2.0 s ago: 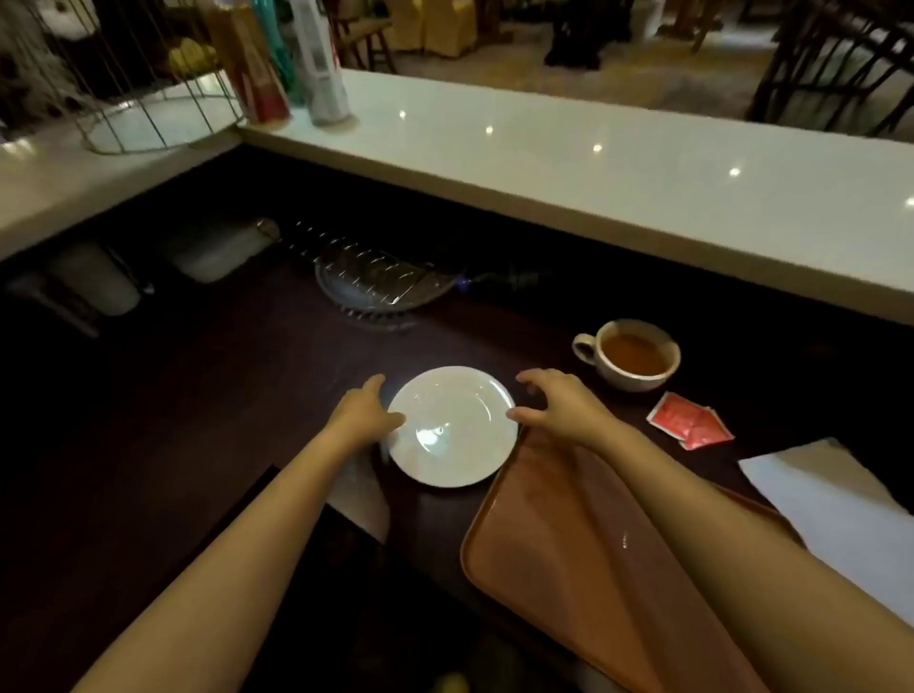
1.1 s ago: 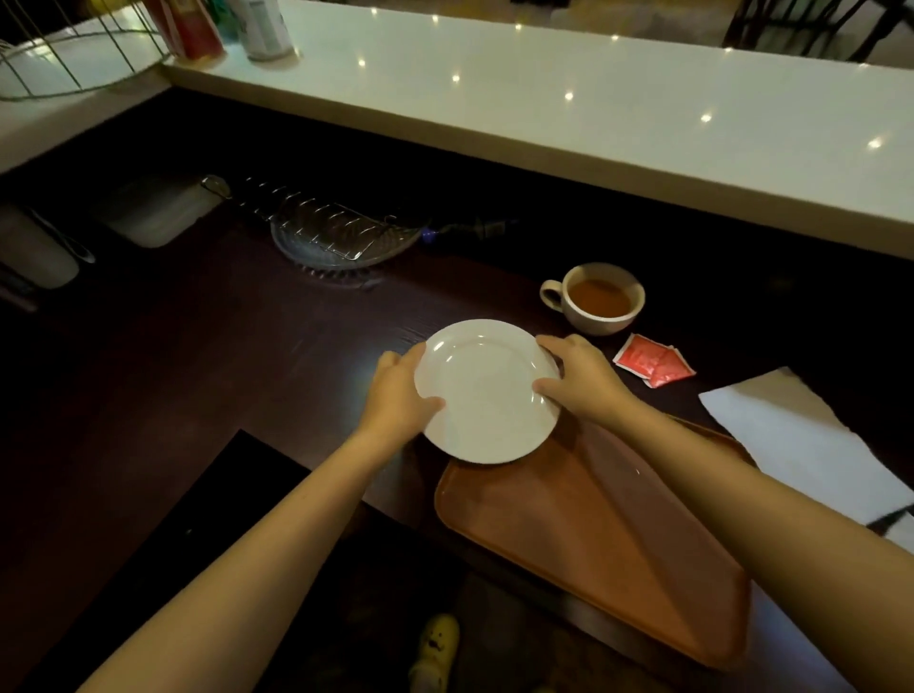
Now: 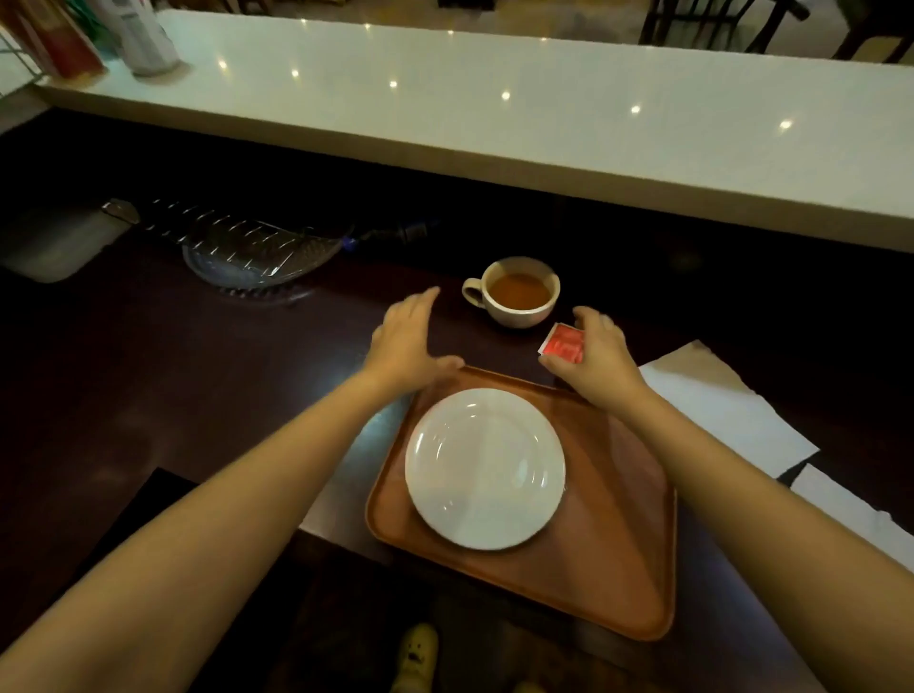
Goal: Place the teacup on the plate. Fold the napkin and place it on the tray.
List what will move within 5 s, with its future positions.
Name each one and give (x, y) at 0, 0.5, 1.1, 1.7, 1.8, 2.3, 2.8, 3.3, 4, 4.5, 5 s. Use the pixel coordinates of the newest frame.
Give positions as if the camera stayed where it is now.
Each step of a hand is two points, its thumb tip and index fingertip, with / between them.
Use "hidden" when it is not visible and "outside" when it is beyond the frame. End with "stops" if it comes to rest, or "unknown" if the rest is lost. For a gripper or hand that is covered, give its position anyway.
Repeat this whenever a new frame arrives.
white teacup: (518, 291) (519, 292) (514, 328) (489, 445) stops
white paper napkin: (728, 409) (728, 409) (728, 409) (728, 409) (728, 409) (728, 409) (728, 409) (697, 405) (738, 417) (701, 402) (748, 405)
left hand: (463, 359)/(433, 284) (492, 324)/(494, 265) (499, 372)/(491, 296) (484, 502)/(471, 410) (481, 505)/(467, 412) (483, 511)/(470, 402) (636, 382)/(628, 337) (750, 482)/(720, 444) (732, 401)/(725, 391) (726, 433)/(708, 427) (731, 396)/(730, 401)
right hand: (540, 354)/(576, 304) (508, 324)/(545, 278) (512, 368)/(540, 303) (493, 503)/(513, 412) (491, 506)/(512, 414) (486, 504)/(511, 410) (673, 429)/(678, 384) (767, 469)/(755, 446) (795, 406)/(776, 396) (726, 365)/(715, 338) (775, 402)/(769, 392)

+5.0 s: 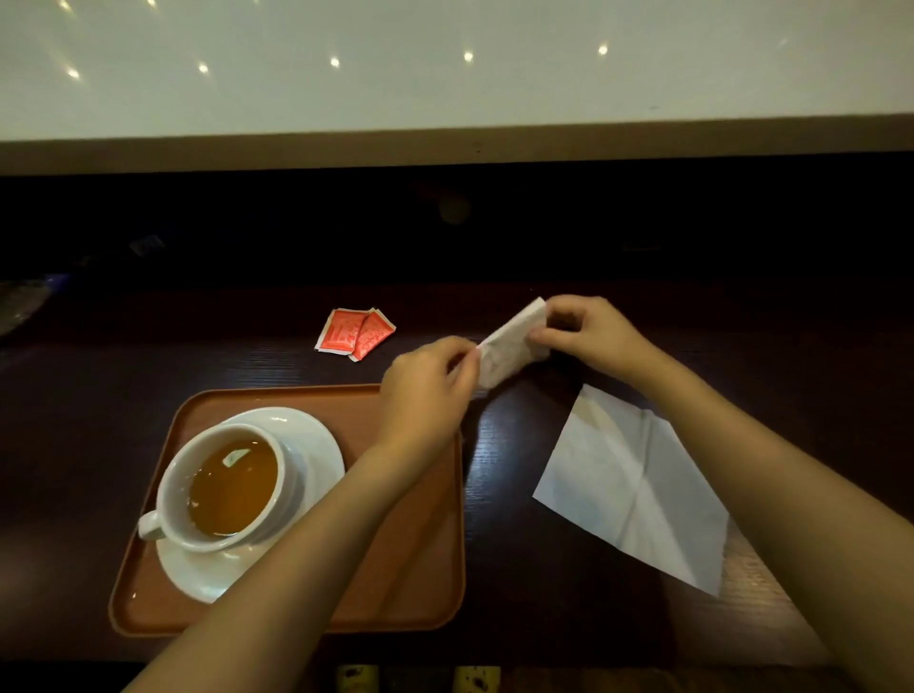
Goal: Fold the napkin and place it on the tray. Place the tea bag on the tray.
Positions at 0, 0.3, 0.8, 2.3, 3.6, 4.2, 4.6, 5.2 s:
white paper napkin: (508, 347) (451, 424) (404, 508) (389, 495) (389, 495) (389, 495) hidden hidden
white paper napkin: (636, 486) (636, 486) (636, 486) (630, 469) (564, 453) (414, 487) (403, 506) (406, 509)
left hand: (471, 348)/(477, 353) (405, 425)/(404, 412) (376, 543)/(338, 491) (681, 547)/(663, 495) (564, 511)/(561, 486) (374, 539)/(351, 491) (363, 565)/(352, 521) (301, 332)/(288, 307)
right hand: (529, 337)/(523, 329) (456, 351)/(454, 351) (396, 425)/(395, 427) (705, 496)/(687, 485) (634, 454)/(626, 447) (433, 432)/(435, 426) (416, 447)/(426, 433) (384, 340)/(378, 297)

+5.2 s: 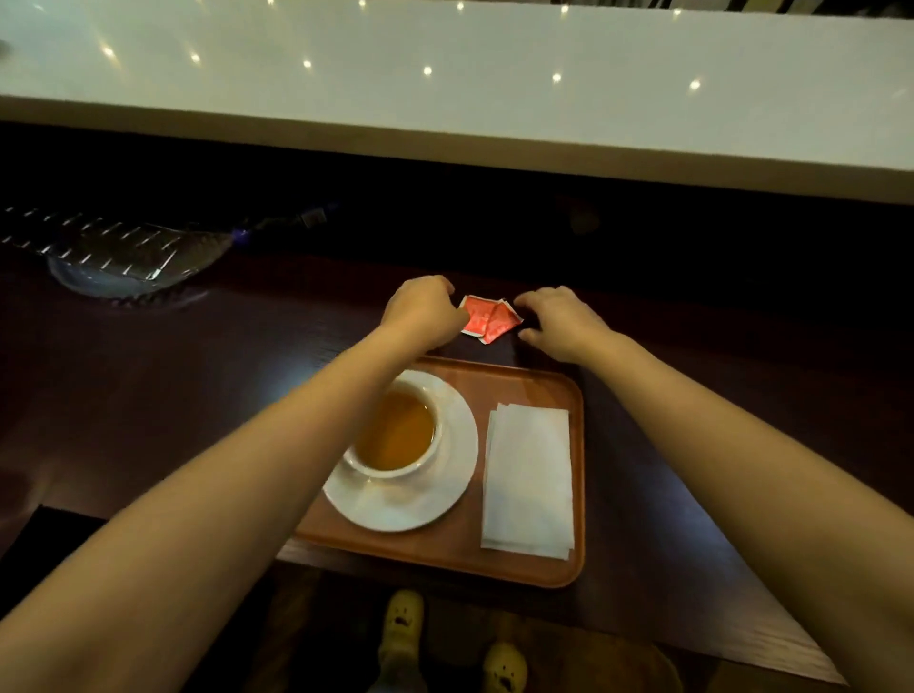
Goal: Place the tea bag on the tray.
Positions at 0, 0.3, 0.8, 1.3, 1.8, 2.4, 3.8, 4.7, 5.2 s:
white paper napkin: (530, 480) (530, 480) (530, 480) (530, 480) (530, 480) (530, 480) (529, 496) (526, 507) (526, 507)
red tea bag packets: (488, 319) (496, 321) (496, 308) (498, 310) (540, 332) (531, 386) (530, 391) (534, 400) (531, 399)
left hand: (462, 311)/(447, 288) (490, 325)/(466, 299) (490, 315)/(485, 297) (497, 293)/(506, 294) (529, 321)/(533, 312) (514, 373)/(514, 356) (525, 539)/(536, 486) (520, 426)/(532, 377) (354, 494)/(325, 424)
right hand: (519, 330)/(517, 291) (511, 334)/(512, 305) (506, 311)/(515, 309) (507, 324)/(503, 279) (544, 353)/(548, 305) (532, 409)/(538, 357) (546, 495)/(541, 457) (541, 406)/(532, 375) (435, 467)/(448, 386)

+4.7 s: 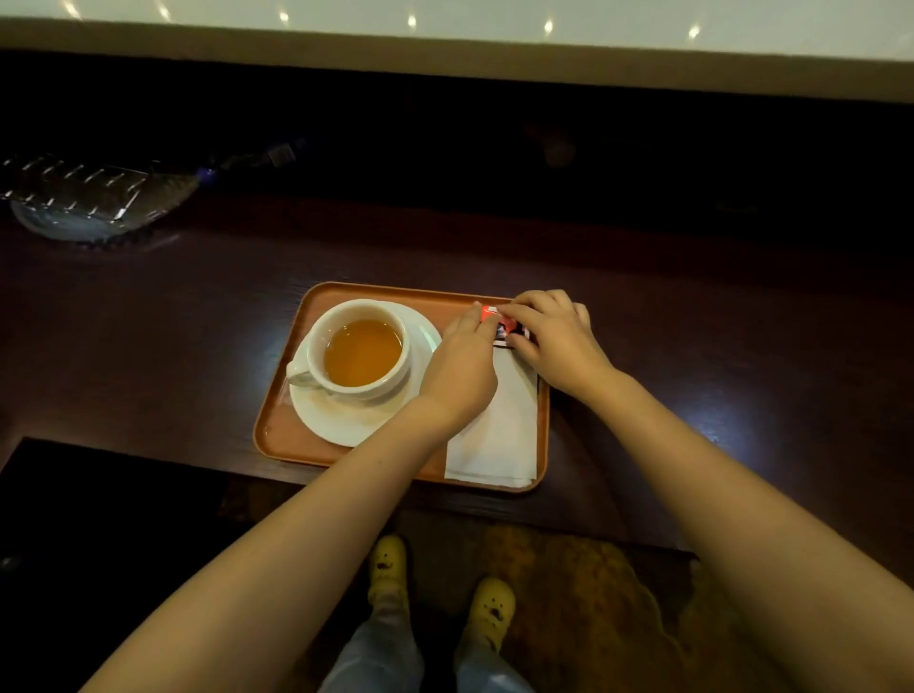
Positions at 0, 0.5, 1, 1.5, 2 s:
white plate: (364, 374) (369, 377) (367, 375) (377, 376) (381, 366)
white teacup: (358, 350) (358, 350) (363, 349) (376, 349) (380, 339)
left hand: (488, 347)/(499, 300) (323, 410)/(293, 345) (291, 365)/(302, 323) (296, 323)/(327, 322) (306, 313)/(333, 306)
right hand: (509, 329)/(501, 300) (402, 384)/(415, 308) (369, 388)/(408, 329) (413, 393)/(440, 364) (411, 384)/(441, 358)

